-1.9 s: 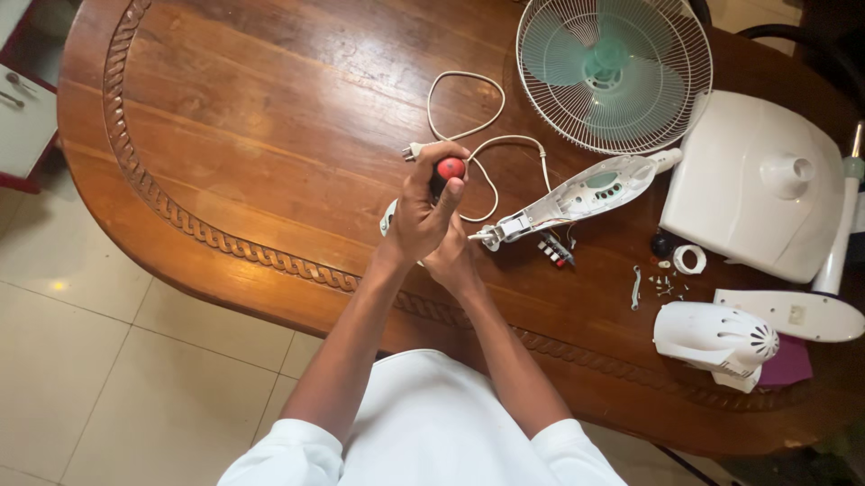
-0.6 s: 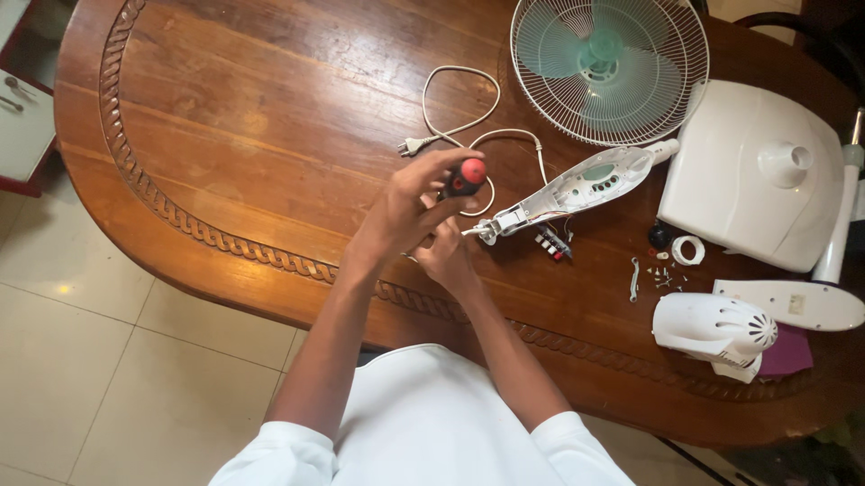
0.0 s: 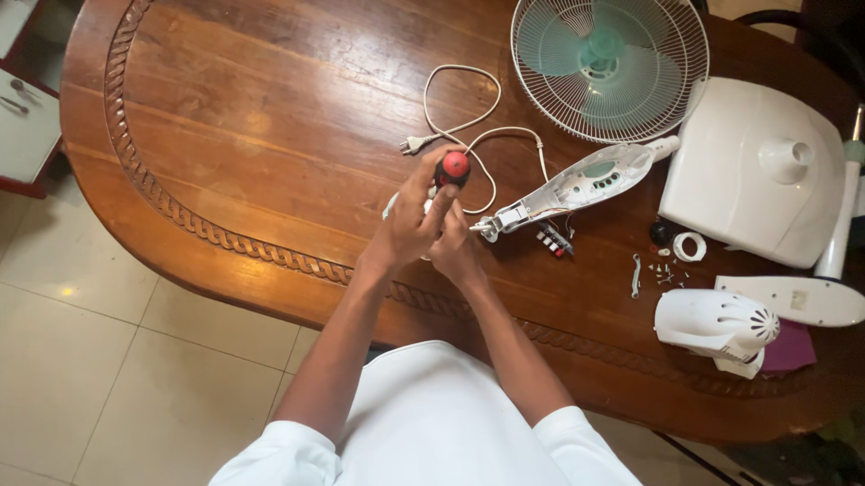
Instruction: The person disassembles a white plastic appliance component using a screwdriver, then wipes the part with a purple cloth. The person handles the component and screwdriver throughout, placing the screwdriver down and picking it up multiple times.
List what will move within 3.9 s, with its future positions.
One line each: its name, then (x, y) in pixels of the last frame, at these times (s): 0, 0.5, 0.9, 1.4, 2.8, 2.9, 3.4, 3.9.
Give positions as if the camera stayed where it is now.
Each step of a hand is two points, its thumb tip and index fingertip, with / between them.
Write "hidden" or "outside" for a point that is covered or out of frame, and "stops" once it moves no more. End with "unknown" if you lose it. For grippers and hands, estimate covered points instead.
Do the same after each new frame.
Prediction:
black and red screwdriver: (450, 173) (452, 180) (470, 183) (456, 162) (439, 161) (428, 179) (428, 185) (438, 182)
white plastic gearbox housing: (430, 201) hidden hidden hidden (419, 198) (413, 192) hidden hidden
left hand: (459, 186)/(457, 145) (482, 182)/(447, 155) (489, 195)/(478, 163) (464, 178)/(453, 146) (457, 177)/(430, 137) (457, 178)/(415, 154) (461, 185)/(420, 157) (471, 197)/(433, 147)

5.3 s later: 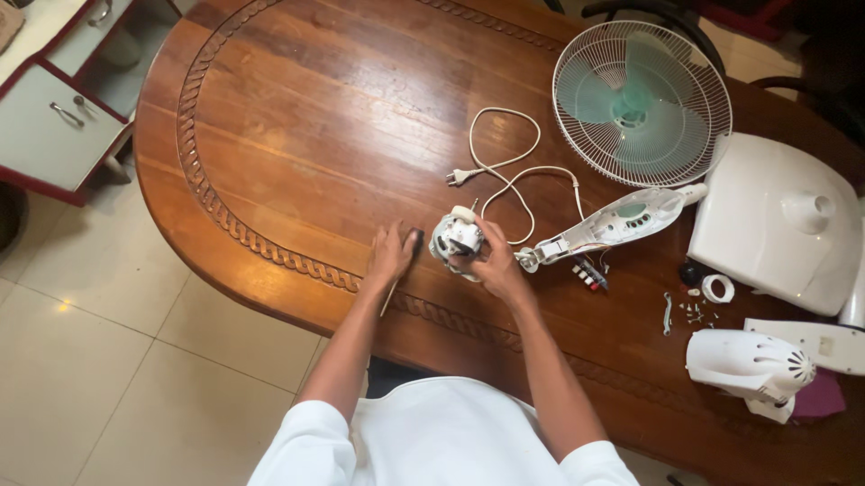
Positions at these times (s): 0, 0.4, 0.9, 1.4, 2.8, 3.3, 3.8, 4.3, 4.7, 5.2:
black and red screwdriver: (400, 270) (426, 289) stops
white plastic gearbox housing: (462, 229) (472, 228) (460, 211) (417, 212) (490, 285) (512, 325) (554, 367) (600, 396) (648, 426) (664, 436)
grey metal fan motor: (453, 246) (470, 248) (472, 233) (468, 209) (473, 216) stops
left hand: (416, 232)/(400, 214) (473, 252)/(489, 208) (462, 229)/(472, 190) (425, 231)/(427, 195) (473, 281)/(476, 279) (497, 317)/(500, 315) (537, 353)/(539, 355) (580, 380)/(581, 378) (619, 396)/(633, 403) (659, 424)/(649, 419)
right hand: (449, 262)/(469, 215) (460, 262)/(478, 211) (458, 258)/(480, 209) (461, 225)/(474, 188) (506, 294)/(499, 285) (517, 338)/(526, 325) (564, 380)/(569, 367) (604, 417)/(622, 400) (645, 446)/(673, 425) (661, 458)/(675, 417)

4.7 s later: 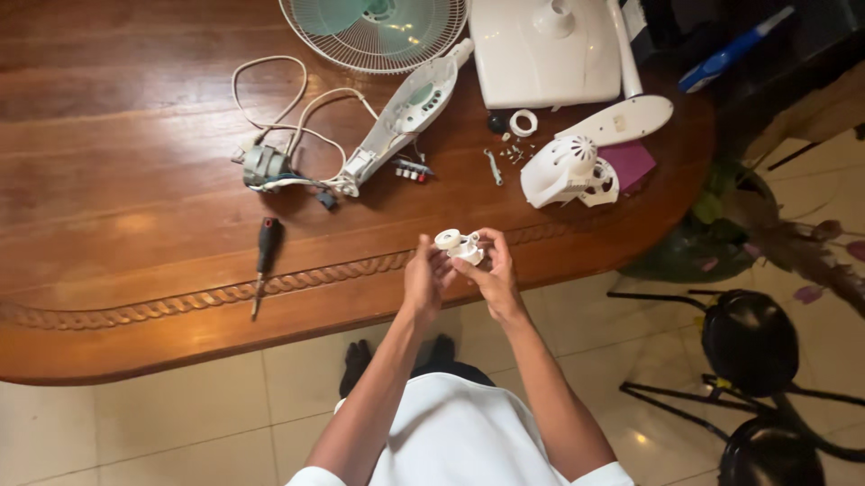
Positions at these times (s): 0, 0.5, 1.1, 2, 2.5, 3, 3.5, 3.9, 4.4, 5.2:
white plastic gearbox housing: (459, 247) (477, 248) (396, 232) (297, 207) (452, 173) (510, 139) (506, 137) (510, 137) (509, 140) (517, 140)
left hand: (428, 238)/(449, 238) (471, 242)/(469, 243) (384, 217)/(394, 220) (280, 198)/(288, 202) (440, 150)/(448, 155) (526, 138)/(507, 110) (521, 147)/(497, 106) (529, 141)/(510, 108) (524, 141)/(508, 115) (522, 151)/(514, 102)
right hand: (456, 262)/(475, 235) (476, 265)/(479, 229) (418, 219)/(416, 206) (289, 199)/(292, 199) (451, 163)/(454, 162) (525, 121)/(507, 123) (517, 120)/(505, 125) (514, 123)/(499, 129) (513, 123)/(497, 129) (521, 116)/(509, 122)

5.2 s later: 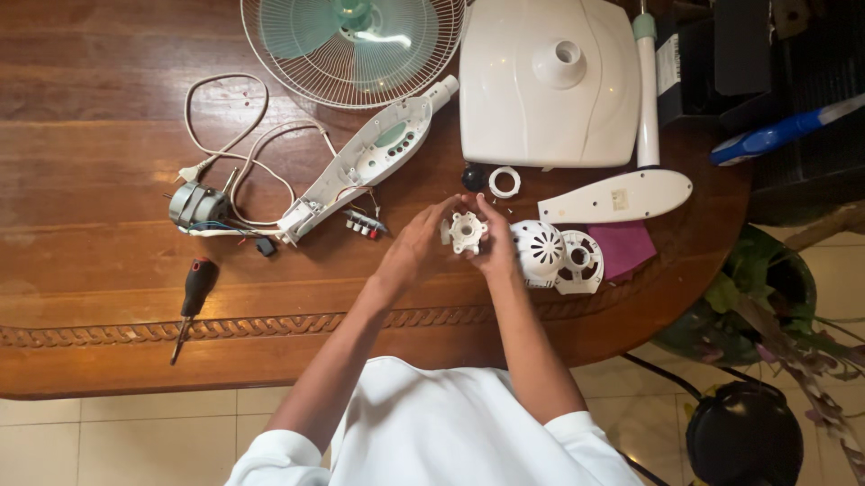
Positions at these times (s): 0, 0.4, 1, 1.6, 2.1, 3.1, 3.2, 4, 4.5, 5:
white plastic gearbox housing: (465, 232) (465, 236) (470, 240) (469, 244) (446, 250) (404, 262) (407, 260) (381, 243) (354, 257) (369, 262)
left hand: (462, 253)/(455, 194) (453, 260)/(454, 197) (464, 263)/(461, 199) (480, 267)/(462, 209) (439, 275)/(441, 224) (415, 280)/(402, 242) (415, 280)/(401, 240) (360, 259)/(357, 225) (331, 257)/(339, 243) (348, 261)/(360, 250)
right hand: (481, 197)/(467, 202) (471, 202)/(454, 205) (474, 206)/(457, 208) (481, 218)/(456, 210) (484, 213)/(462, 207) (464, 254)/(465, 253) (471, 232)/(472, 224) (405, 235)/(399, 231) (380, 261)/(377, 249) (388, 264)/(390, 254)

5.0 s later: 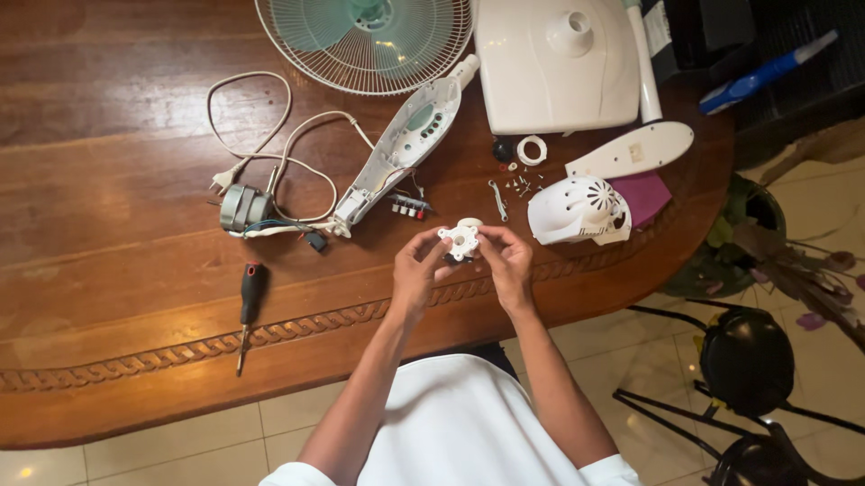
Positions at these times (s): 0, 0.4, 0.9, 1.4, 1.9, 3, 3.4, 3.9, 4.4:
black and red screwdriver: (250, 309) (250, 309) (250, 309) (250, 309) (250, 309) (250, 309) (248, 298) (294, 284) (477, 199)
white plastic gearbox housing: (461, 240) (465, 243) (457, 238) (450, 239) (444, 238) (297, 273) (195, 386) (223, 344) (369, 262)
left hand: (446, 241)/(447, 231) (450, 242)/(454, 236) (443, 236)/(447, 231) (438, 238)/(439, 233) (428, 233)/(431, 223) (300, 271)/(291, 253) (149, 406)/(169, 363) (224, 352)/(201, 322) (388, 277)/(361, 240)
right hand: (480, 239)/(477, 231) (480, 240)/(485, 234) (476, 235)/(471, 226) (469, 239)/(470, 230) (455, 246)/(454, 235) (312, 299)/(295, 262) (235, 325)/(191, 325) (294, 310)/(266, 291) (442, 230)/(447, 207)

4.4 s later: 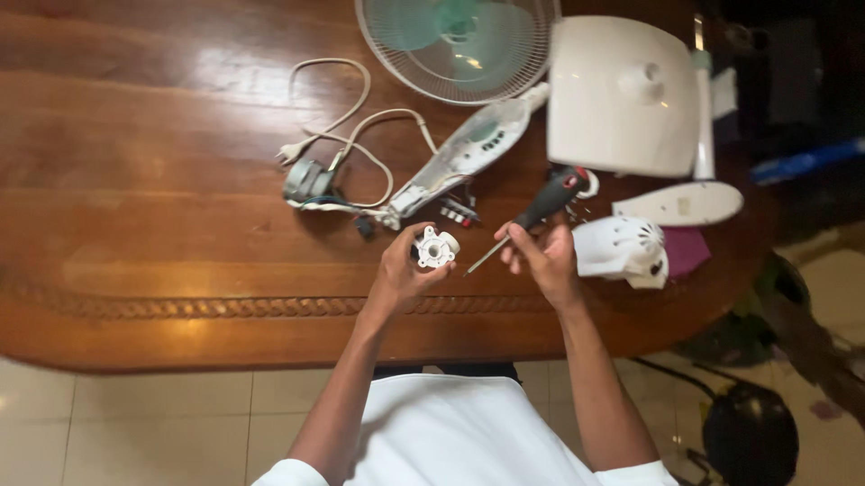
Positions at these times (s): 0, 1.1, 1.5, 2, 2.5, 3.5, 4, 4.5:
black and red screwdriver: (541, 211) (580, 227) (584, 225) (607, 237) (590, 239) (584, 246) (619, 264) (589, 259)
white plastic gearbox housing: (435, 248) (506, 253) (508, 254) (511, 254) (518, 254) (511, 254) (508, 239) (488, 230)
left hand: (452, 266)/(431, 226) (516, 276)/(505, 226) (519, 276)/(509, 226) (522, 277)/(514, 224) (527, 277)/(521, 223) (521, 275)/(516, 227) (516, 259)/(508, 218) (498, 240)/(487, 212)
right hand: (515, 229)/(524, 209) (552, 228)/(562, 217) (559, 227)/(575, 213) (575, 232)/(579, 224) (559, 235)/(564, 226) (556, 240)/(577, 226) (586, 260)/(608, 249) (571, 274)/(588, 259)

